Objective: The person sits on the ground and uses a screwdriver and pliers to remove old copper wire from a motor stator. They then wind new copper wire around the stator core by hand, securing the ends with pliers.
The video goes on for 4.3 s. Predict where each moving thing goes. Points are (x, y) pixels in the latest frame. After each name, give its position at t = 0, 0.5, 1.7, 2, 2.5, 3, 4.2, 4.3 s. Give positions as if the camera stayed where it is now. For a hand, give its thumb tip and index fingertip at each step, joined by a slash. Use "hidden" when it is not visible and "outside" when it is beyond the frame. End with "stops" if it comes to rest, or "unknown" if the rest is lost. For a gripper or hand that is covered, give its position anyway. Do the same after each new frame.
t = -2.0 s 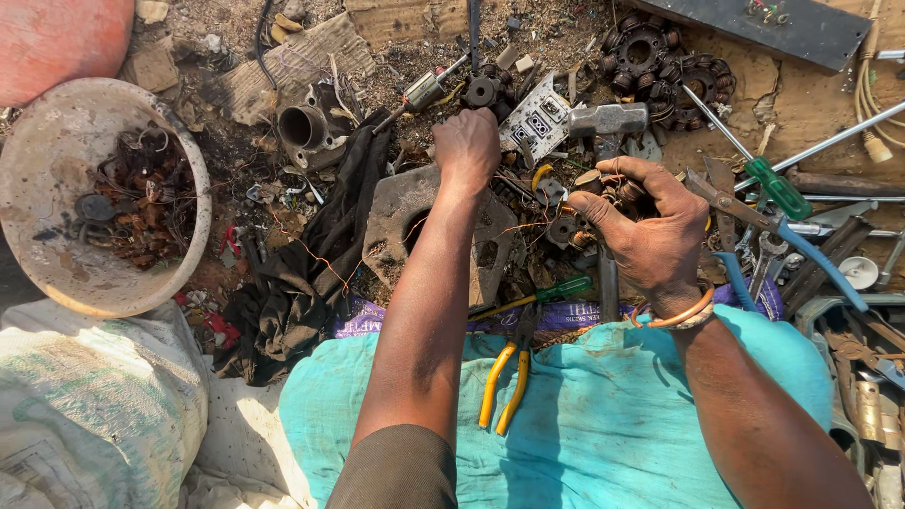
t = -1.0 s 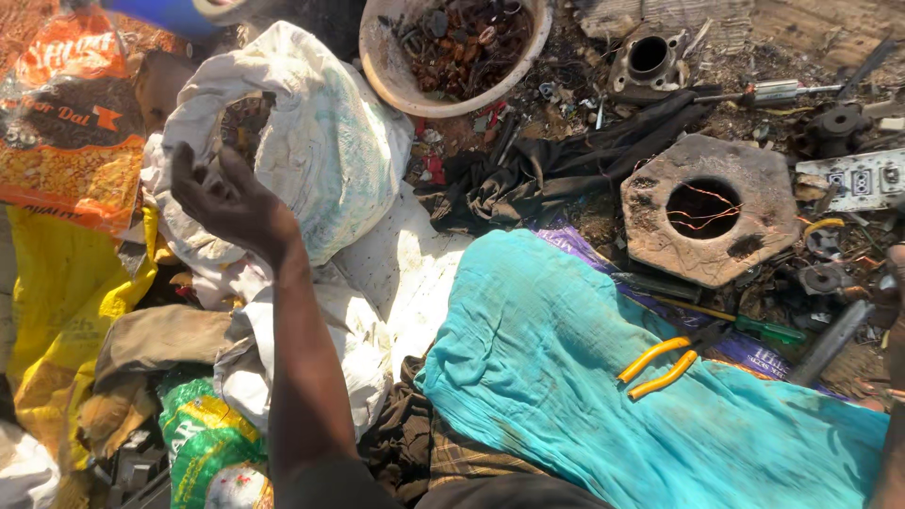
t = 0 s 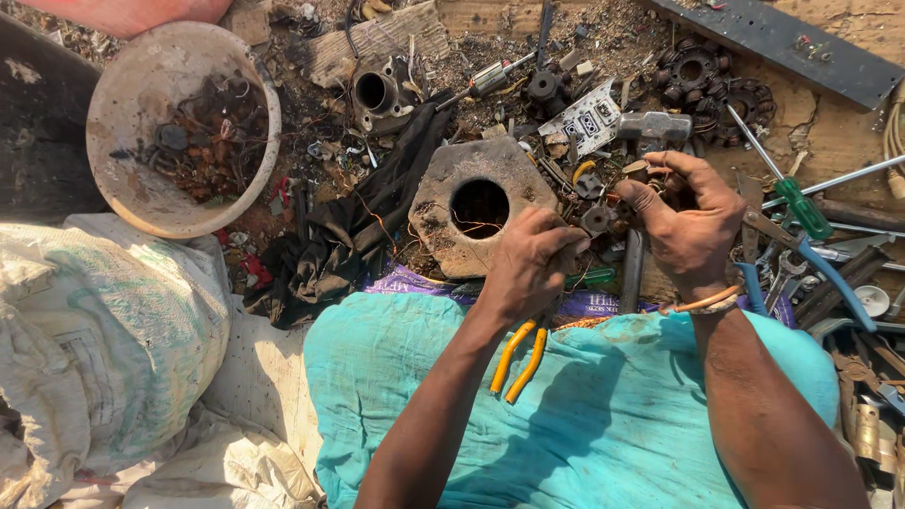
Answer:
small motor stator with copper windings: (660, 187) (627, 206) (633, 206) (640, 207) (649, 201) (647, 201) (652, 206) (640, 214)
long thin copper wire strand: (484, 225) (403, 235) (397, 243) (401, 241) (395, 236) (600, 208) (603, 207) (589, 215)
left hand: (577, 236)/(576, 224) (578, 240)/(568, 197) (593, 236)/(579, 208) (579, 215)/(575, 206) (549, 218)/(554, 198) (583, 215)/(590, 201) (585, 221)/(582, 214) (582, 225)/(587, 217)
right hand: (612, 201)/(629, 171) (608, 197)/(618, 172) (618, 193)/(629, 168) (615, 202)/(626, 176) (629, 193)/(629, 173) (623, 196)/(635, 170) (628, 188)/(628, 176) (643, 179)/(631, 174)

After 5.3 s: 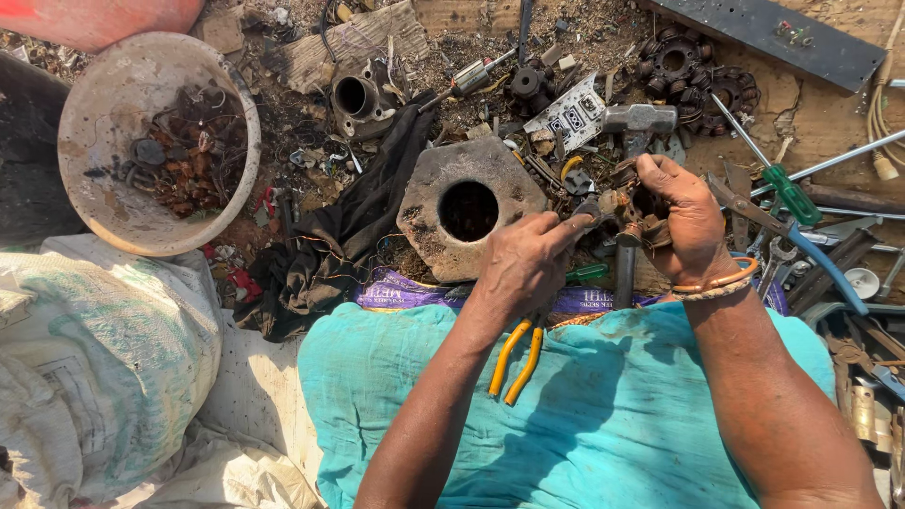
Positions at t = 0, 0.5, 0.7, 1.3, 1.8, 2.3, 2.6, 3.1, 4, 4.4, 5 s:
small motor stator with copper windings: (636, 209) (639, 207) (649, 197) (634, 218) (625, 223) (625, 211) (637, 197) (626, 218) (578, 228) (579, 235) (585, 235)
long thin copper wire strand: (601, 212) (562, 218) (598, 238) (558, 217) (390, 205) (418, 191) (452, 211) (455, 221) (438, 222) (426, 217) (416, 208)
left hand: (576, 242)/(592, 216) (551, 214)/(550, 210) (572, 257)/(567, 250) (525, 197)/(521, 199) (474, 180)/(473, 182) (558, 234)/(558, 195) (592, 245)/(593, 223) (542, 206)/(541, 196) (537, 208)/(543, 207) (533, 218)/(525, 196) (541, 242)/(549, 201)
right hand: (650, 157)/(627, 163) (651, 161)/(628, 169) (668, 146)/(645, 158) (649, 168)/(631, 172) (628, 186)/(612, 184) (638, 172)/(620, 172) (640, 165)/(633, 159) (641, 177)/(623, 174) (596, 232)/(562, 185) (617, 198)/(550, 205) (627, 190)/(557, 205)

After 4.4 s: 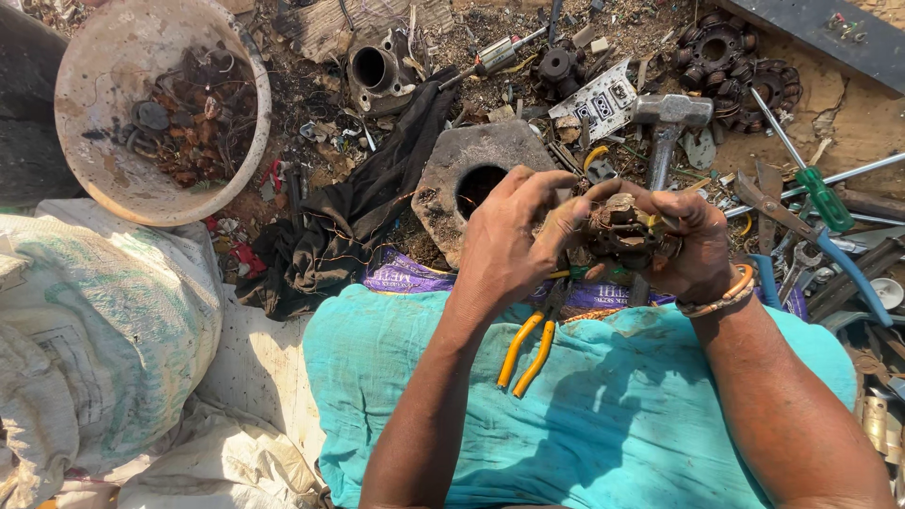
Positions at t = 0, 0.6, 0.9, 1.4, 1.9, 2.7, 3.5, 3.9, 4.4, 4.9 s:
small motor stator with copper windings: (622, 230) (627, 231) (626, 229) (635, 211) (636, 221) (620, 210) (617, 211) (591, 257) (444, 361) (357, 364)
long thin copper wire strand: (460, 202) (448, 192) (469, 186) (483, 207) (472, 183) (416, 177) (356, 219) (441, 229) (336, 239) (258, 282)
left hand: (580, 211)/(570, 186) (584, 236)/(598, 193) (607, 260)/(604, 217) (654, 264)/(653, 237) (613, 232)/(620, 175) (556, 220)/(550, 210) (457, 256)/(450, 244) (358, 249)/(349, 238) (430, 349)/(453, 335) (327, 332)/(356, 347)
right hand: (671, 194)/(591, 197) (678, 186)/(597, 197) (675, 190)/(593, 194) (688, 178)/(619, 168) (700, 188)/(616, 184) (637, 202)/(601, 190) (610, 214)/(597, 208) (585, 257)/(571, 243) (455, 373)/(457, 338) (362, 397)/(346, 374)

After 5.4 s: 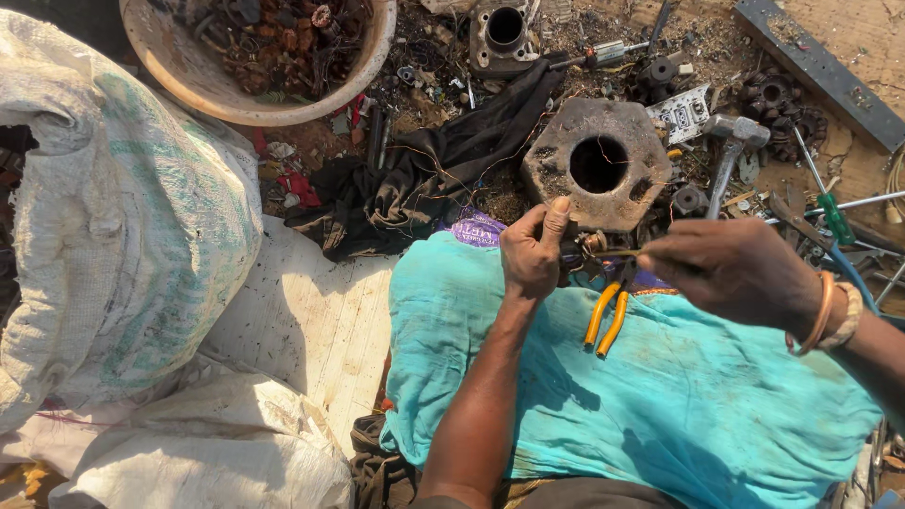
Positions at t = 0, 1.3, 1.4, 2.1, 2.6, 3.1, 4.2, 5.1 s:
small motor stator with copper windings: (577, 250) (587, 245) (590, 246) (586, 242) (578, 250) (561, 240) (569, 253) (569, 239)
long thin copper wire strand: (474, 177) (504, 135) (501, 134) (489, 125) (478, 146) (460, 136) (483, 171) (483, 169)
left hand: (560, 203)/(559, 228) (579, 199)/(586, 226) (576, 196)/(581, 220) (588, 209)/(577, 224) (600, 227)/(576, 235) (570, 213)/(550, 231) (558, 208)/(556, 237) (586, 238)/(566, 220)
right hand: (647, 281)/(646, 263) (652, 231)/(634, 216) (644, 243)/(622, 231) (601, 278)/(611, 263) (621, 262)/(629, 267) (615, 225)/(615, 214) (629, 263)/(627, 255) (632, 247)/(619, 222)

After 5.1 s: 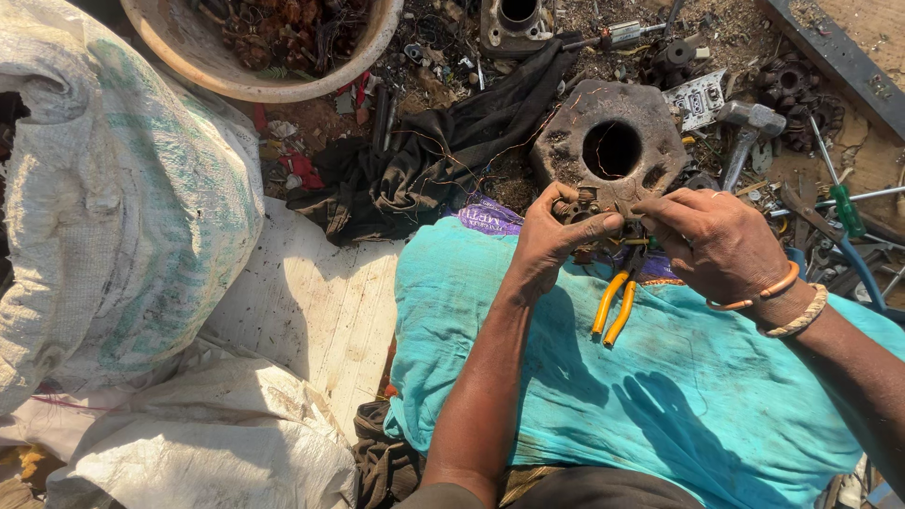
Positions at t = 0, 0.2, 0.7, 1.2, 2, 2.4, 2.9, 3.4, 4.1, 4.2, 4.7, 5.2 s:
long thin copper wire strand: (502, 148) (510, 145) (502, 148) (504, 144) (509, 142) (509, 145) (524, 132) (530, 138) (528, 141) (541, 149) (553, 120) (546, 129)
left hand: (611, 223)/(587, 204) (618, 237)/(598, 205) (585, 211)/(590, 194) (624, 230)/(593, 201) (598, 196)/(591, 202) (587, 186)/(577, 197) (575, 175)/(569, 191) (598, 172)/(581, 194) (595, 182)/(586, 190) (597, 187)/(588, 194) (612, 185)/(598, 194) (597, 188)/(593, 200)
right hand: (658, 232)/(645, 206) (671, 218)/(650, 193) (648, 225)/(621, 195) (667, 198)/(675, 187) (662, 240)/(637, 212) (670, 239)/(664, 220) (658, 239)/(646, 203) (695, 237)/(685, 206) (655, 227)/(647, 209) (669, 219)/(659, 197) (729, 174)/(722, 150) (667, 218)/(639, 190)

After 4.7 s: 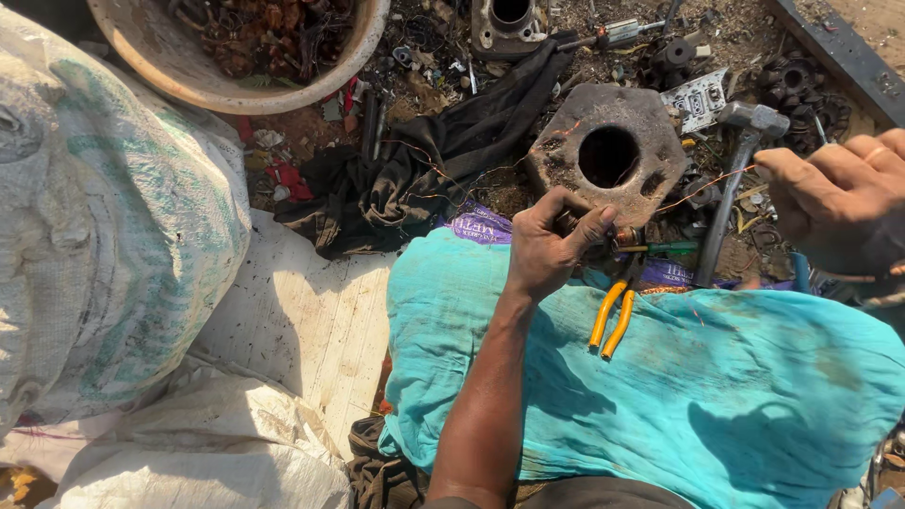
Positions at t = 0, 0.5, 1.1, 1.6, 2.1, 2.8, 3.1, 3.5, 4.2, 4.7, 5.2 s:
small motor stator with copper windings: (588, 238) (590, 247) (589, 253) (583, 239) (578, 243) (575, 237) (584, 236) (581, 235) (573, 226) (576, 233) (541, 218)
long thin copper wire strand: (544, 141) (537, 151) (547, 124) (544, 99) (544, 106) (522, 132) (542, 119) (553, 127) (552, 132) (551, 108) (605, 171)
left hand: (607, 212)/(593, 219) (592, 214)/(588, 224) (595, 215)/(585, 221) (601, 210)/(590, 222) (587, 209)/(575, 222) (588, 203)/(577, 216) (602, 213)/(585, 219) (589, 206)/(579, 213) (589, 203)/(575, 211) (585, 203)/(572, 208) (534, 186)/(536, 197)
right hand: (732, 201)/(724, 176) (666, 244)/(636, 216) (679, 251)/(673, 222) (704, 222)/(676, 190) (668, 247)/(661, 234) (641, 258)/(629, 224) (663, 232)/(653, 222) (692, 249)/(675, 235) (639, 241)/(635, 214) (677, 180)/(685, 169) (687, 256)/(659, 235)

